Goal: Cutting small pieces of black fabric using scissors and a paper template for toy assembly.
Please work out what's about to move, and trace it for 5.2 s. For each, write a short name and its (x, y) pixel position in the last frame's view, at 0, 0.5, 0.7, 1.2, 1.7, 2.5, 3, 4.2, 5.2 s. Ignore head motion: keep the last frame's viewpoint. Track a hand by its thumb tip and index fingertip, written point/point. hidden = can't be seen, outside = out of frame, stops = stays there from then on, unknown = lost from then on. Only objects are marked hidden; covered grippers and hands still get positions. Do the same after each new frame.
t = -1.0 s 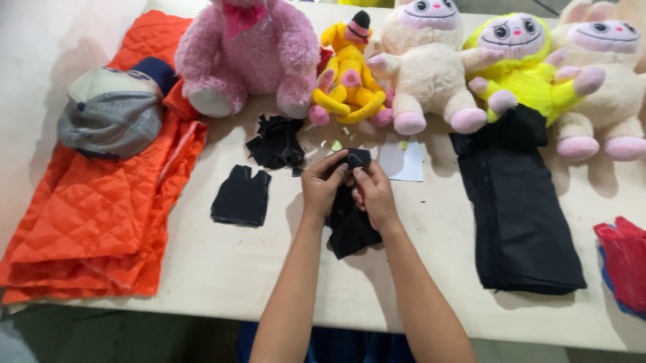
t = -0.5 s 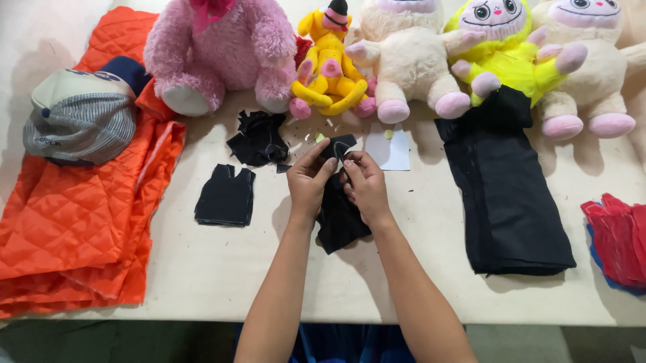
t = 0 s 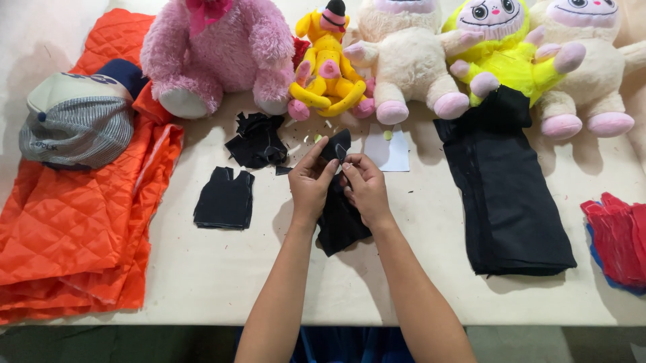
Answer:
small red-handled scissors: (343, 172) (342, 171) (344, 173) (344, 174) (345, 174) (346, 171) (348, 172) (370, 174) (364, 178)
left hand: (336, 162)/(323, 138) (339, 163)/(325, 135) (339, 163)/(325, 135) (340, 165)/(327, 136) (341, 166)/(327, 135) (344, 167)/(327, 133) (345, 169)/(329, 135) (325, 169)/(326, 139) (328, 159)/(328, 140)
right hand: (346, 163)/(342, 162) (346, 166)/(343, 164) (349, 166)/(344, 166) (348, 164)/(342, 164) (349, 165)/(343, 164) (351, 164)/(343, 162) (351, 163)/(344, 161) (369, 159)/(354, 157) (365, 160)/(343, 156)

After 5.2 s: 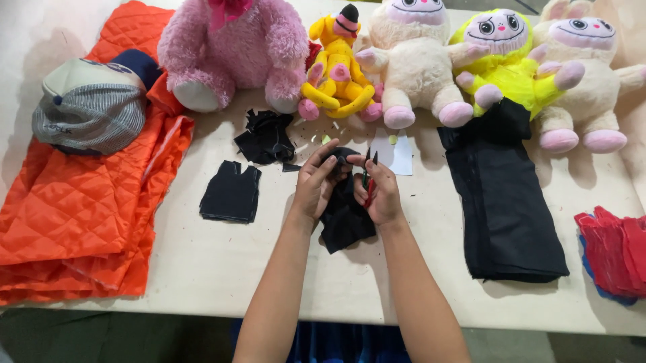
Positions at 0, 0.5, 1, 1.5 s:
small red-handled scissors: (369, 178) (366, 179) (349, 176) (351, 176)
right hand: (371, 161)/(350, 157) (361, 165)/(346, 161) (347, 181)/(339, 172) (343, 177)/(338, 170)

